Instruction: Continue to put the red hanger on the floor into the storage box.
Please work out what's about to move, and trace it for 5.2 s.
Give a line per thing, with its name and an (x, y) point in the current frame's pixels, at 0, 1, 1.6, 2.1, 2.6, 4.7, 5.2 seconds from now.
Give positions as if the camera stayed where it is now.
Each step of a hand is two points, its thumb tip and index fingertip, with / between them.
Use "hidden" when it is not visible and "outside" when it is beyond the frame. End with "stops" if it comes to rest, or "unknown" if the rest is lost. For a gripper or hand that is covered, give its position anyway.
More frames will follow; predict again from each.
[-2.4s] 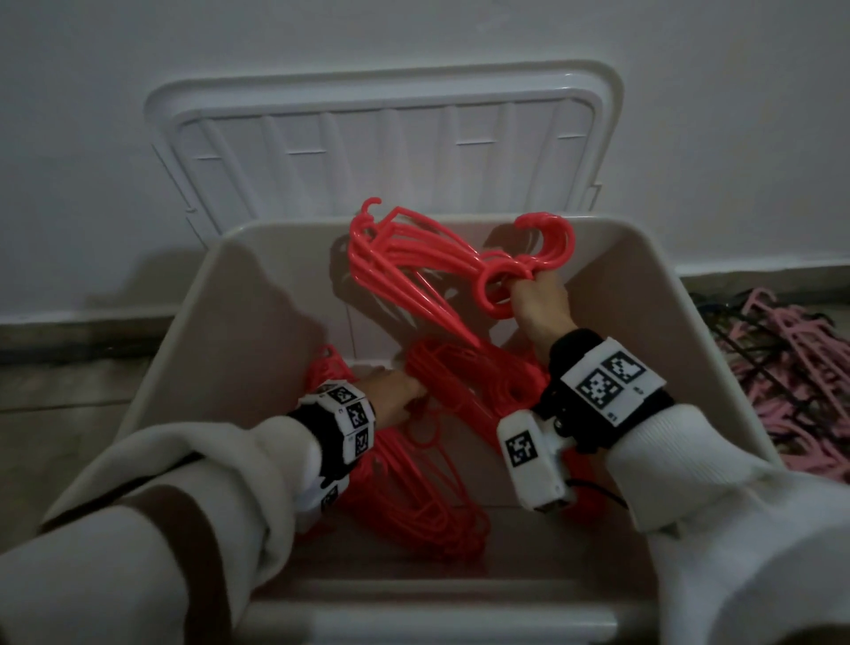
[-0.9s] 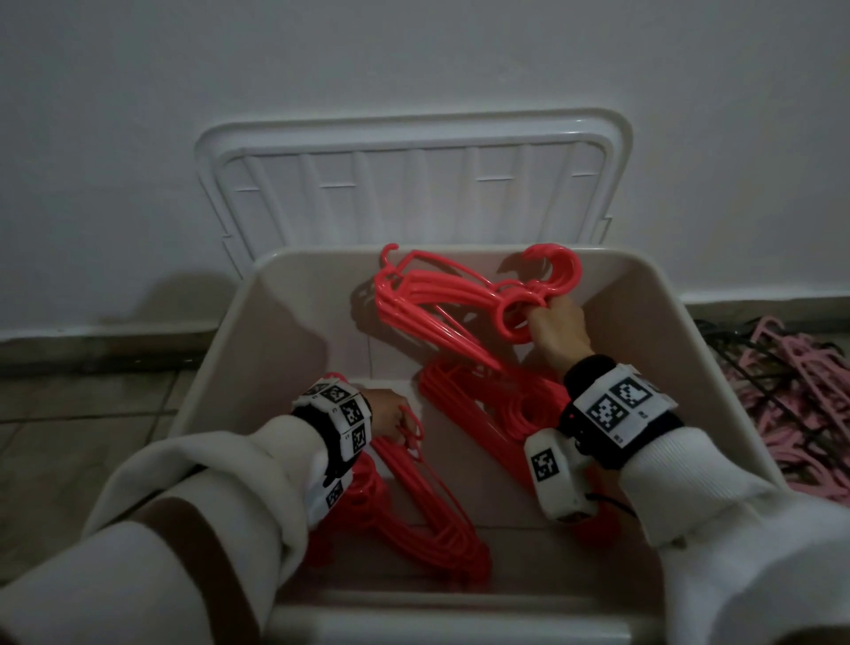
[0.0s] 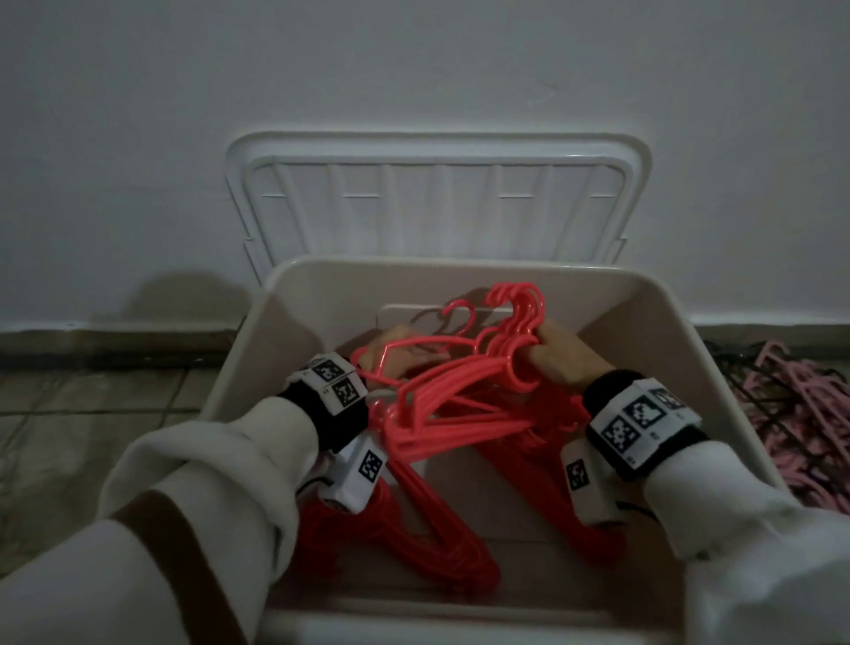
stack of red hangers: (471, 386) (480, 369) (486, 373) (513, 346) (533, 333) (501, 376) (500, 386)
small bunch of red hangers: (418, 366) (423, 407) (424, 413) (401, 367) (388, 376) hidden hidden
left hand: (433, 371)/(440, 351) (486, 400)/(480, 362) (477, 365)/(478, 350) (418, 339)/(430, 346) (391, 332)/(387, 346) unknown
right hand: (516, 350)/(495, 338) (499, 366)/(482, 354) (490, 364)/(476, 334) (555, 316)/(539, 302) (554, 323)/(557, 340) (518, 359)/(513, 356) (494, 352)/(507, 371)

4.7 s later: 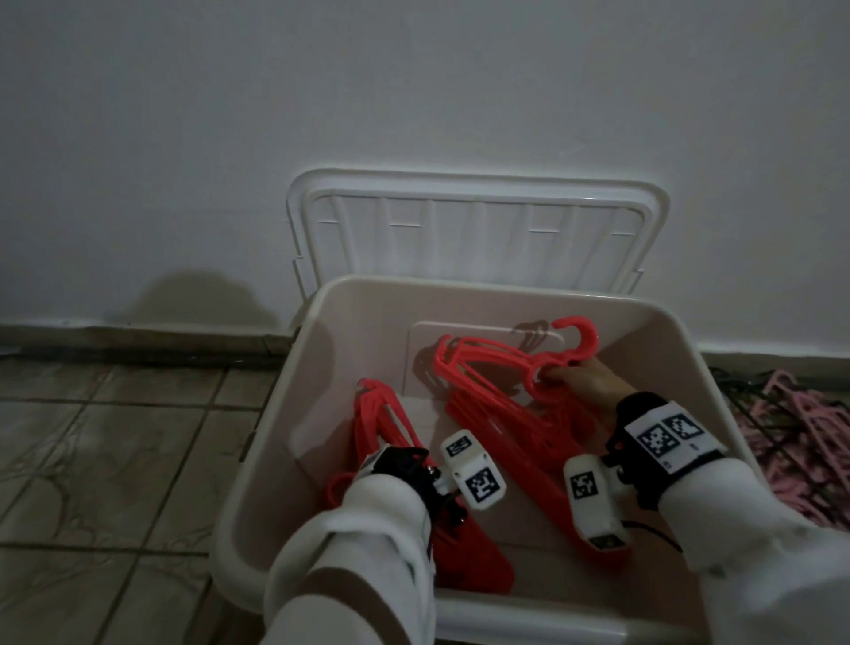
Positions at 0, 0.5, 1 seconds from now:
stack of red hangers: (521, 392) (524, 402) (549, 416)
right hand: (537, 377)/(533, 374) (519, 372)/(531, 389) (546, 367)/(542, 372)

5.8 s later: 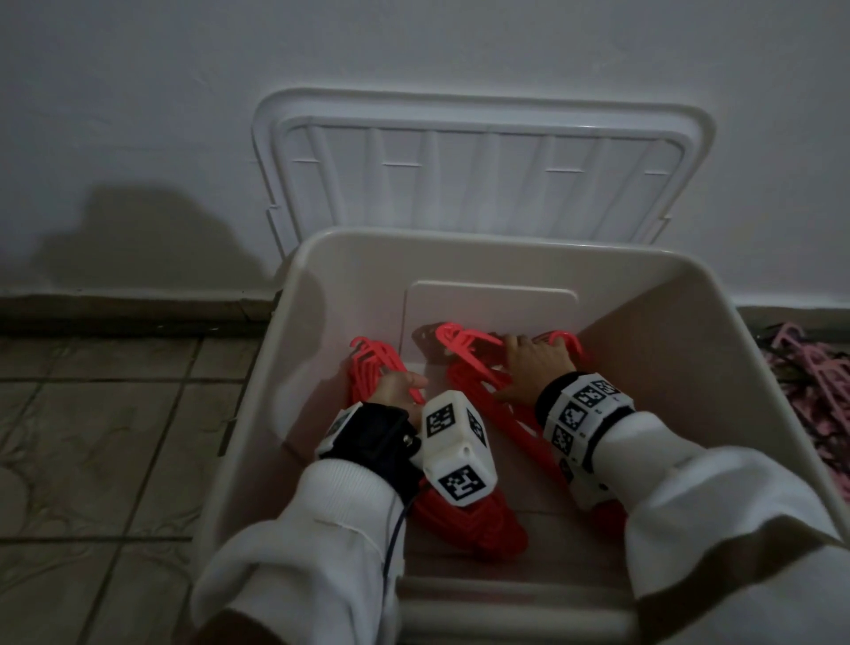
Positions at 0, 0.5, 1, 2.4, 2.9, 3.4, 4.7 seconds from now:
stack of red hangers: (518, 379) (525, 382) (527, 370) hidden hidden (540, 403) (708, 531)
right hand: (483, 388)/(507, 341) (489, 417)/(512, 346) (487, 384)/(509, 332) unknown

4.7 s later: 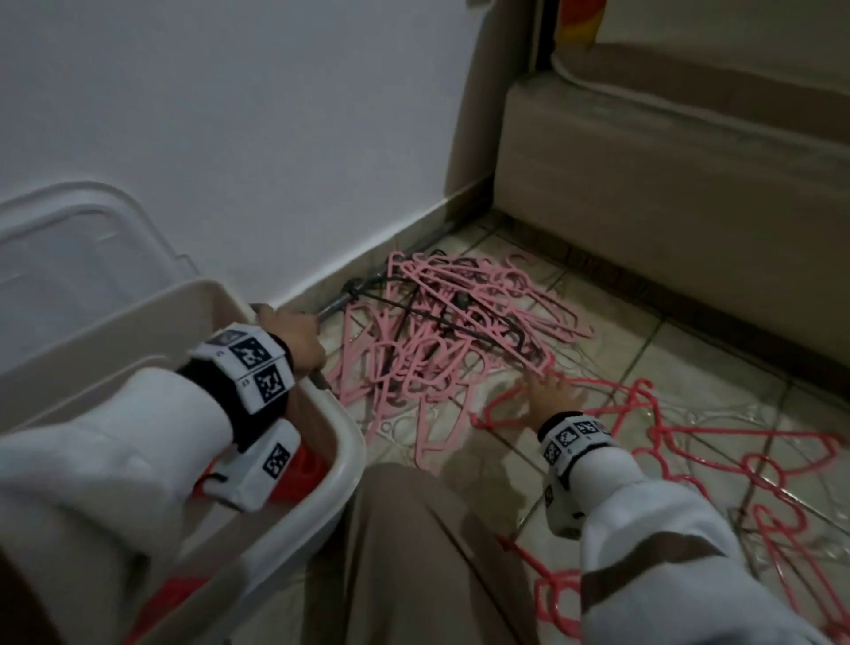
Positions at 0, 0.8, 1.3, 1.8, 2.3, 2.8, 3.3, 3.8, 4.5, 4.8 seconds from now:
tangled bunch of red hangers: (664, 472) (675, 505) (688, 555) (704, 572) (678, 537) (648, 522) (644, 514) (657, 519) (682, 555) (685, 550)
pink hanger: (498, 326) (498, 326) (595, 375) (612, 388) (612, 388) (530, 346) (516, 353) (481, 320) (474, 324) (474, 324)
left hand: (314, 353)/(307, 346) (385, 331)/(368, 339) (612, 471)/(602, 463) (595, 555)/(602, 509) (583, 476)/(583, 433) (561, 429)/(568, 398) (541, 424)/(544, 409) (564, 444)/(567, 400) (606, 577)/(610, 458) (618, 562)/(630, 467)
right hand: (518, 409)/(526, 369) (612, 433)/(605, 414) (693, 505)/(692, 468) (743, 571)/(776, 529) (715, 485)/(733, 456) (655, 464)/(653, 460) (616, 463)/(621, 471) (664, 495)/(669, 485) (712, 572)/(783, 525) (711, 586)/(743, 527)

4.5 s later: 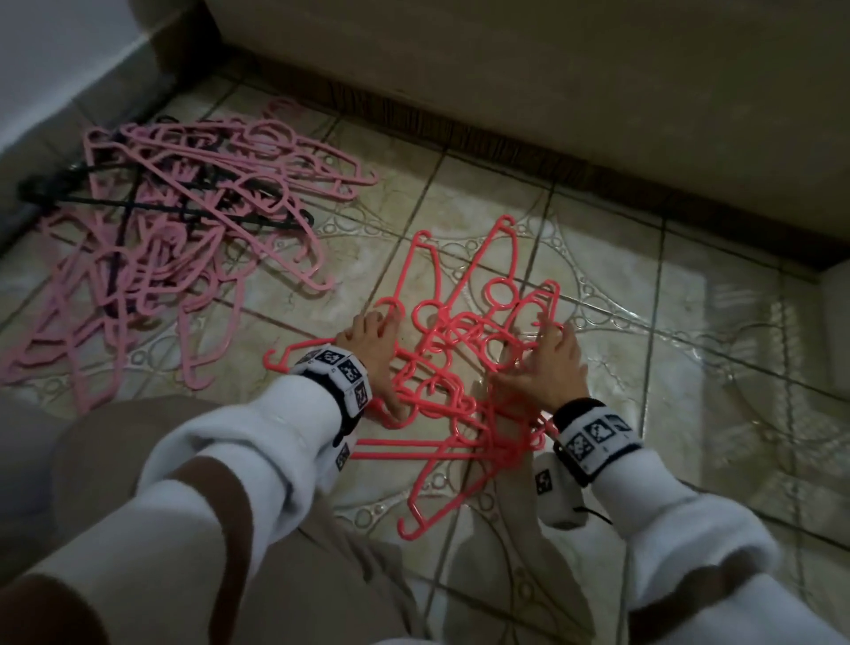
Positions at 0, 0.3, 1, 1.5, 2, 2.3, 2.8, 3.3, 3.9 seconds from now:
tangled bunch of red hangers: (458, 372) (460, 367) (448, 348) (432, 359) (419, 346) (419, 348) (433, 284) (477, 282) (455, 274)
left hand: (403, 416)/(397, 309) (414, 399)/(415, 310) (432, 326)/(385, 270) (397, 331)/(374, 338) (392, 353)/(374, 346) (398, 341)/(379, 344) (406, 296)/(387, 298) (409, 384)/(392, 374) (375, 352)/(380, 367)
right hand: (489, 376)/(541, 317) (488, 387)/(513, 330) (475, 413)/(549, 360) (454, 402)/(482, 373) (423, 374)/(429, 372) (429, 362)/(432, 354) (448, 315)/(454, 302) (493, 293)/(505, 293) (473, 283)/(492, 278)

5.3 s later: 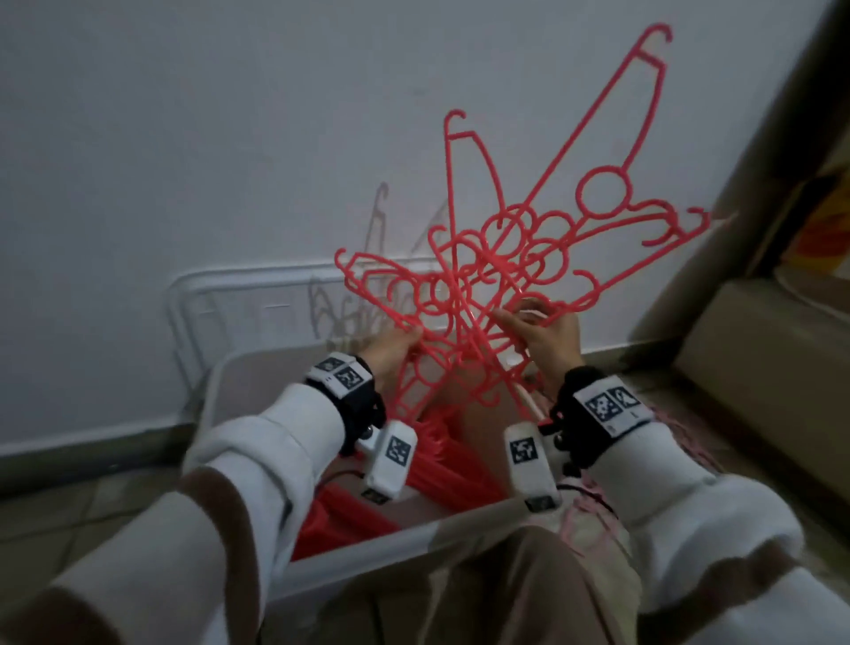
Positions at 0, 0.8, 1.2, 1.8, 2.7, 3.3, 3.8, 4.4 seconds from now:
tangled bunch of red hangers: (485, 279) (384, 420) (393, 439) stops
single red hanger: hidden hidden hidden (437, 418) (464, 405) (481, 385) stops
right hand: (490, 317)/(509, 318) (432, 425)/(441, 420) (419, 444)/(427, 434) (404, 394)/(402, 396) (405, 372)/(409, 379) (419, 361)/(442, 373) (427, 390)/(443, 381) (430, 366)/(440, 366)

